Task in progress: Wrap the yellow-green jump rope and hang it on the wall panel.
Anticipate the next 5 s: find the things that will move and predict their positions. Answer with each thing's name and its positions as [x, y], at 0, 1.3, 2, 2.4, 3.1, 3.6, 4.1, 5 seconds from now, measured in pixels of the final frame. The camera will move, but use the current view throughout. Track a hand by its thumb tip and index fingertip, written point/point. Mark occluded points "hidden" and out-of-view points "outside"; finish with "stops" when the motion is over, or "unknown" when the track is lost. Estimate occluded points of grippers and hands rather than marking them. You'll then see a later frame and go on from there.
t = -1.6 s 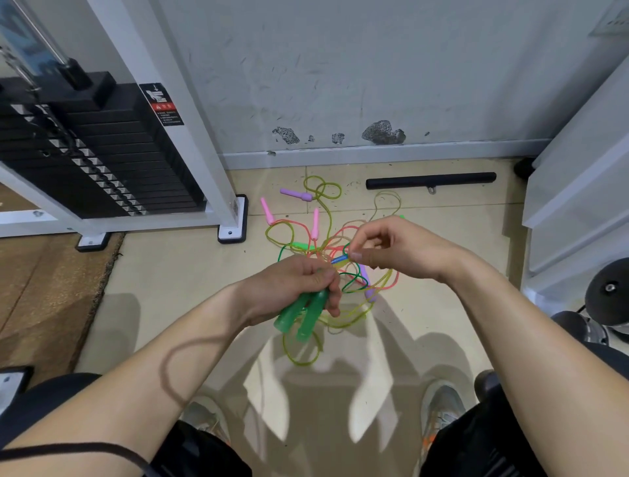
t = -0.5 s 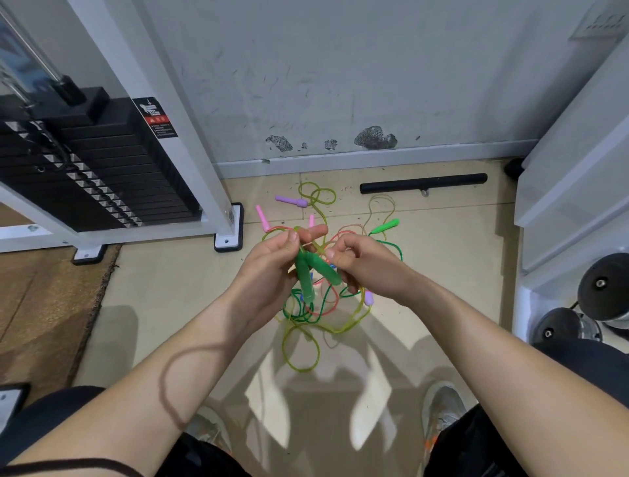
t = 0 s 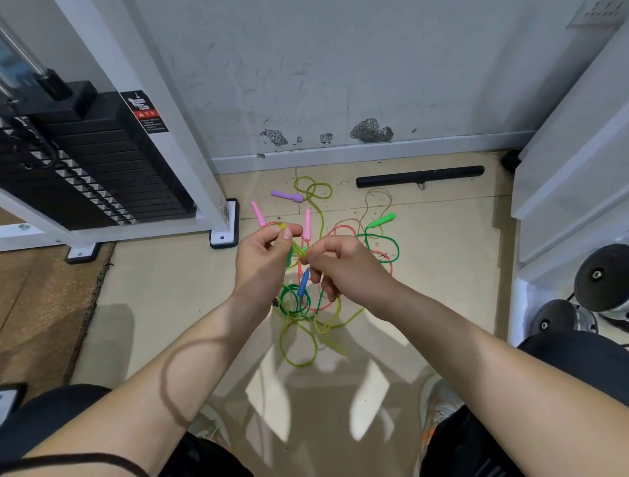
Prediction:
yellow-green jump rope with green handles: [298, 253] [310, 230] [301, 288] [294, 276] [322, 249] [317, 283] [316, 278] [331, 287]
left hand: [285, 230]/[299, 231] [280, 220]/[290, 218] [291, 250]/[299, 255] [301, 247]/[308, 247] [292, 228]/[298, 230] [302, 244]/[310, 246] [306, 239]/[314, 238] [332, 270]/[325, 255]
right hand: [311, 257]/[305, 264] [290, 282]/[285, 308] [316, 268]/[320, 282] [322, 261]/[305, 258] [303, 271]/[304, 296] [323, 263]/[320, 264] [319, 260]/[328, 257] [324, 269]/[336, 269]

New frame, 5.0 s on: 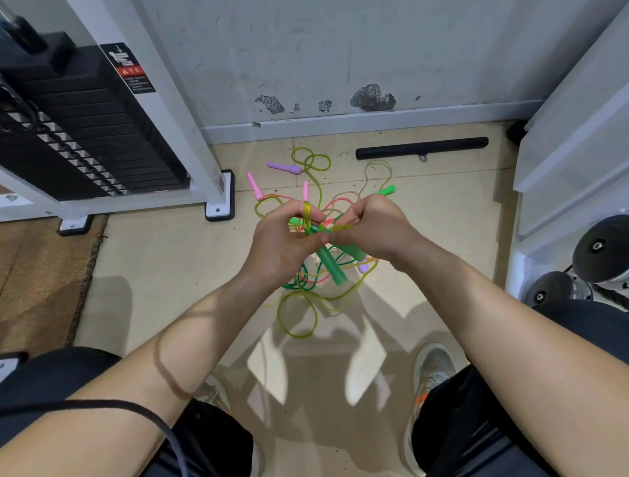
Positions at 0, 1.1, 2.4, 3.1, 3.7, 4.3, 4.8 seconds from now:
yellow-green jump rope with green handles: [329, 255] [313, 201] [318, 242] [309, 209] [311, 236] [331, 272] [313, 249]
left hand: [331, 238]/[323, 222] [293, 206]/[286, 198] [320, 206]/[300, 209] [298, 201]/[285, 207] [304, 219]/[283, 219] [336, 248]/[304, 241] [314, 226]/[292, 224]
right hand: [322, 237]/[334, 237] [307, 223]/[312, 249] [323, 226]/[316, 216] [302, 246]/[305, 262] [325, 240]/[335, 247] [334, 242]/[335, 255] [325, 230]/[316, 232]

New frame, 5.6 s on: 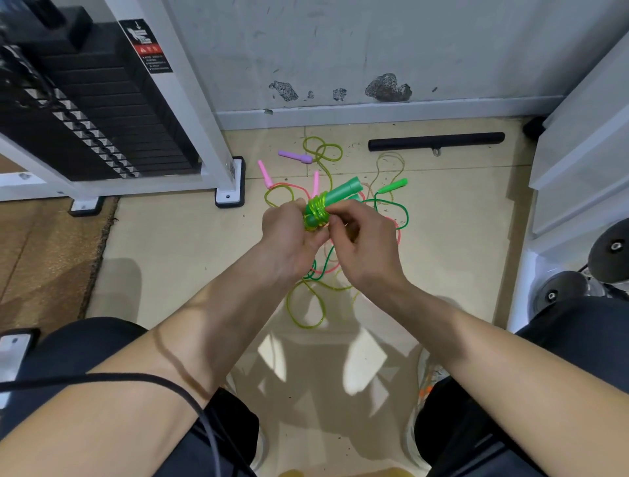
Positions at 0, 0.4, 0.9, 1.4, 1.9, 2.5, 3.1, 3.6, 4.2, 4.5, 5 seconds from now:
yellow-green jump rope with green handles: [322, 206] [332, 198] [327, 197] [338, 237] [338, 210] [327, 208] [338, 203] [348, 185] [350, 187] [341, 201] [336, 208]
left hand: [309, 207]/[317, 206] [325, 194]/[313, 208] [321, 186]/[296, 191] [340, 223]/[312, 204] [327, 192]/[300, 200] [323, 202]/[294, 191] [332, 200]/[317, 195] [282, 185]/[316, 185] [337, 175]/[330, 191] [337, 188]/[320, 194] [332, 200]/[304, 187]
right hand: [336, 218]/[326, 215] [328, 223]/[317, 214] [340, 211]/[353, 227] [345, 214]/[351, 225] [327, 233]/[319, 254] [337, 219]/[342, 225] [320, 226]/[340, 196] [352, 196]/[350, 196] [348, 203]/[345, 193] [326, 216]/[330, 206] [350, 221]/[354, 223]

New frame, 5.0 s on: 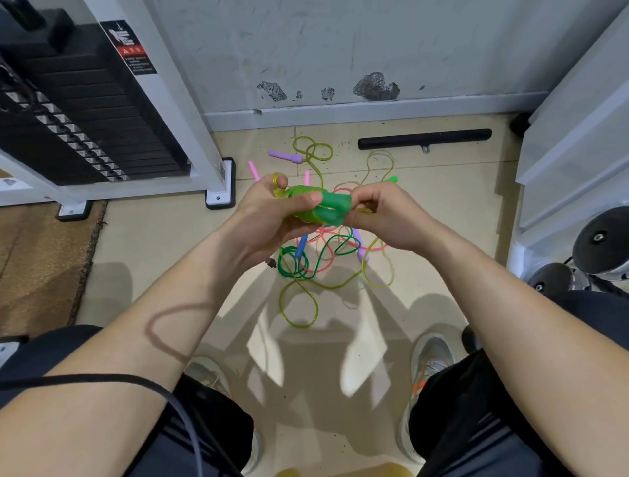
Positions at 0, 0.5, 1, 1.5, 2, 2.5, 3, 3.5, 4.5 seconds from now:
yellow-green jump rope with green handles: [321, 206] [322, 226] [305, 198] [310, 197] [315, 222] [307, 204] [306, 193] [301, 191] [312, 199]
left hand: [317, 198]/[289, 185] [328, 232]/[304, 203] [318, 186]/[281, 187] [309, 187]/[279, 192] [324, 221]/[296, 193] [320, 203]/[295, 173] [319, 180]/[277, 179] [302, 178]/[267, 173] [318, 179]/[286, 182]
right hand: [336, 218]/[340, 221] [338, 225]/[345, 232] [329, 206]/[318, 225] [321, 211]/[319, 227] [336, 222]/[348, 235] [337, 205]/[333, 226] [331, 213]/[327, 221] [330, 202]/[327, 217] [328, 197]/[342, 209]

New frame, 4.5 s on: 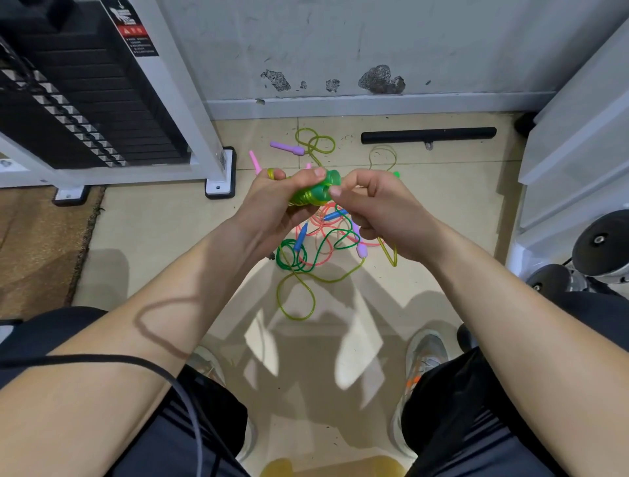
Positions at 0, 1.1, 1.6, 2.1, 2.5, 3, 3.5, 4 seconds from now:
yellow-green jump rope with green handles: [314, 190] [320, 184] [313, 184] [314, 181] [314, 180] [315, 178] [318, 209] [308, 234]
left hand: [321, 169]/[289, 172] [324, 168]/[334, 172] [316, 162]/[330, 167] [318, 161]/[328, 164] [319, 162]/[329, 166] [316, 166]/[332, 168] [318, 212]/[307, 186] [334, 213]/[300, 195]
right hand: [331, 188]/[345, 201] [340, 171]/[349, 186] [334, 169]/[340, 187] [337, 163]/[341, 183] [341, 164]/[340, 153] [334, 174]/[319, 152] [329, 230]/[334, 210] [327, 247]/[329, 225]

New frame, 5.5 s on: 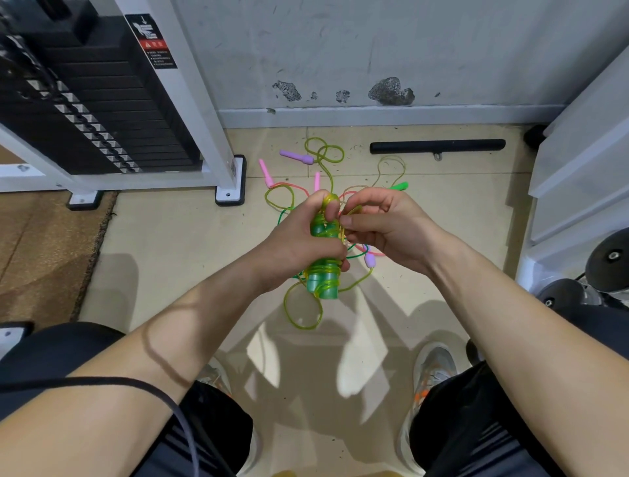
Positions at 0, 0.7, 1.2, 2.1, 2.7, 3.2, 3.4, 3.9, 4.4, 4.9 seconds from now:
yellow-green jump rope with green handles: [324, 258] [333, 260] [333, 257] [322, 259] [309, 269] [314, 267] [317, 269] [319, 269] [311, 262] [318, 266]
left hand: [343, 252]/[330, 221] [325, 200]/[330, 226] [332, 198]/[338, 223] [339, 206]/[342, 232] [348, 216]/[339, 247] [339, 205]/[346, 246] [342, 211]/[347, 243] [341, 223]/[345, 244] [340, 208]/[339, 221] [340, 207]/[339, 221]
right hand: [342, 224]/[347, 211] [339, 219]/[341, 192] [349, 209]/[359, 199] [351, 214]/[345, 196] [348, 226]/[349, 219] [351, 229]/[350, 222] [352, 228]/[351, 220] [350, 231]/[349, 227] [348, 223]/[347, 220] [354, 222]/[345, 209]

